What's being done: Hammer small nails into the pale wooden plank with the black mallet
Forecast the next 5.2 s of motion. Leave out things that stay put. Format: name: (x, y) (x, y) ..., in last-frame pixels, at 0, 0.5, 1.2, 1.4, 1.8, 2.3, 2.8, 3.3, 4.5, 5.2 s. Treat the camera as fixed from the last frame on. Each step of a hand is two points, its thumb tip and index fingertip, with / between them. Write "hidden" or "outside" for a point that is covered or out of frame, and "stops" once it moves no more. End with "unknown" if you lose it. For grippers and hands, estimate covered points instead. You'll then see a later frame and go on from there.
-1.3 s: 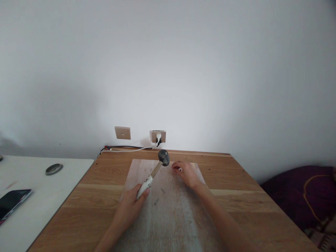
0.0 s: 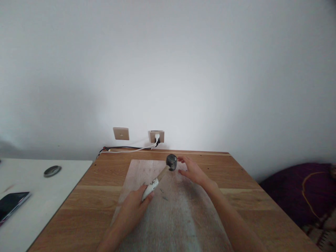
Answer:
black mallet with white handle: (159, 178) (146, 174) (141, 177) (140, 176) (140, 176) (147, 178) (149, 175) (140, 173) (148, 176) (136, 175)
left hand: (151, 193)/(151, 196) (139, 191)/(138, 195) (131, 195)/(133, 197) (131, 195)/(133, 198) (131, 195)/(133, 197) (140, 196)/(140, 200) (142, 193)/(142, 195) (134, 189)/(136, 192) (138, 192)/(138, 195) (128, 192)/(131, 192)
right hand: (181, 171)/(177, 161) (166, 183)/(163, 181) (172, 168)/(166, 168) (163, 172)/(164, 170) (162, 173)/(163, 170) (169, 171)/(165, 164) (170, 196)/(166, 193) (168, 169)/(162, 169) (171, 164)/(167, 160) (154, 177)/(149, 178)

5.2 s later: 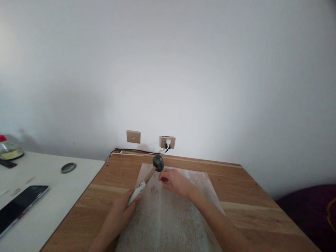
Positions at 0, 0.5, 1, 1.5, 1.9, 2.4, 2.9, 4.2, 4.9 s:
black mallet with white handle: (148, 178) (143, 177) (148, 177) (151, 179) (155, 180) (143, 176) (144, 176) (139, 178) (135, 183)
left hand: (140, 195)/(141, 196) (138, 194)/(139, 199) (141, 196)/(142, 200) (143, 196)/(143, 200) (145, 197)/(145, 199) (139, 192)/(140, 191) (140, 194)/(142, 196) (133, 197)/(134, 199) (129, 202)/(131, 204)
right hand: (165, 183)/(160, 183) (167, 176)/(163, 176) (167, 176)/(163, 170) (165, 177)/(163, 164) (173, 175)/(170, 165) (162, 185)/(156, 184) (161, 175)/(157, 175) (154, 193)/(149, 197) (156, 175)/(152, 176)

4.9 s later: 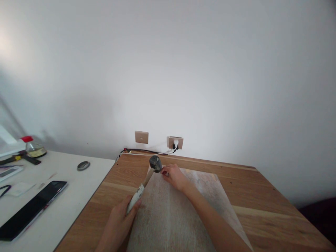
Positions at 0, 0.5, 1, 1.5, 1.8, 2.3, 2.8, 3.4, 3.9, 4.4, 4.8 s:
black mallet with white handle: (146, 181) (166, 194) (186, 207) (202, 203) stops
pale wooden plank: (178, 210) (178, 210) (178, 210) (183, 211) (189, 212) (250, 217) (216, 200) (185, 204) (182, 203) stops
right hand: (164, 175)/(160, 176) (168, 175)/(166, 165) (218, 193)/(215, 186) (232, 251)/(227, 237) outside/(239, 244) outside outside/(274, 249) outside/(247, 244) (222, 176)/(219, 177) (200, 167)/(201, 164) (209, 153)/(207, 159)

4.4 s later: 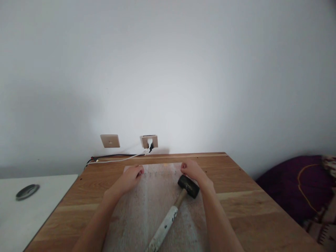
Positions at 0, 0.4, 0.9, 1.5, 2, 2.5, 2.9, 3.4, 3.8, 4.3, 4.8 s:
bunch of small nails: (159, 175) (159, 175) (159, 175) hidden hidden hidden hidden hidden (147, 177) (148, 183) (152, 194)
left hand: (137, 177)/(141, 178) (141, 163)/(141, 166) (147, 171)/(145, 175) (150, 176)/(151, 175) (152, 172)/(150, 179) (154, 168)/(152, 173) (159, 170)/(156, 173) (160, 166)/(162, 169) (146, 168)/(148, 166) (146, 172)/(149, 171) (159, 196)/(163, 196)
right hand: (177, 163)/(178, 160) (182, 149)/(181, 156) (173, 166)/(174, 163) (166, 169)/(169, 167) (165, 159)/(166, 156) (160, 162)/(162, 160) (163, 158)/(166, 162) (150, 169)/(150, 175) (166, 173)/(167, 172) (160, 175)/(160, 173) (166, 165)/(163, 158)

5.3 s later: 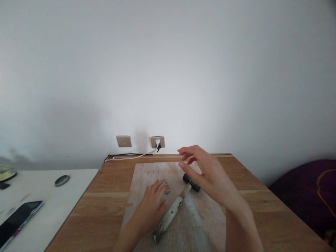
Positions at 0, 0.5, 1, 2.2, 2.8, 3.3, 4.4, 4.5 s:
black mallet with white handle: (180, 197) (180, 197) (180, 197) (178, 204) (143, 187) (147, 190) (175, 182) (174, 179)
pale wooden plank: (169, 200) (172, 199) (133, 198) (167, 207) stops
left hand: (164, 201)/(169, 190) (131, 245)/(136, 225) (76, 247)/(93, 230) (166, 229)/(166, 220) (139, 215)/(139, 223) (141, 214)/(142, 222) (168, 195)/(165, 201) (167, 193)/(164, 199)
right hand: (181, 162)/(177, 152) (213, 227)/(209, 213) (172, 236)/(168, 217) (225, 248)/(218, 229) (174, 190)/(168, 189) (189, 175)/(185, 175) (195, 176)/(193, 171) (196, 176)/(194, 173)

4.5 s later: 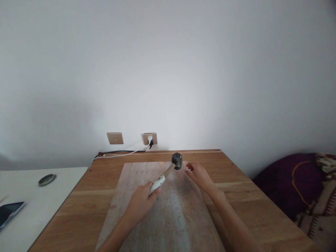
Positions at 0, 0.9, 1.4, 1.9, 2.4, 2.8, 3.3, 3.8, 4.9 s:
black mallet with white handle: (165, 175) (148, 172) (150, 174) (154, 175) (156, 173) (147, 175) (147, 176) (150, 178) (139, 176)
left hand: (158, 189)/(155, 195) (143, 186)/(141, 195) (143, 189)/(143, 196) (147, 191)/(144, 199) (149, 188)/(146, 195) (140, 189)/(138, 196) (138, 191)/(137, 198) (141, 193)/(139, 199) (130, 192)/(131, 198)
right hand: (187, 171)/(185, 168) (170, 169)/(170, 168) (168, 171)/(169, 170) (169, 170)/(169, 166) (174, 176)/(169, 175) (166, 182)/(160, 182) (165, 171)/(162, 172) (165, 172)/(166, 168) (156, 175)/(156, 170)

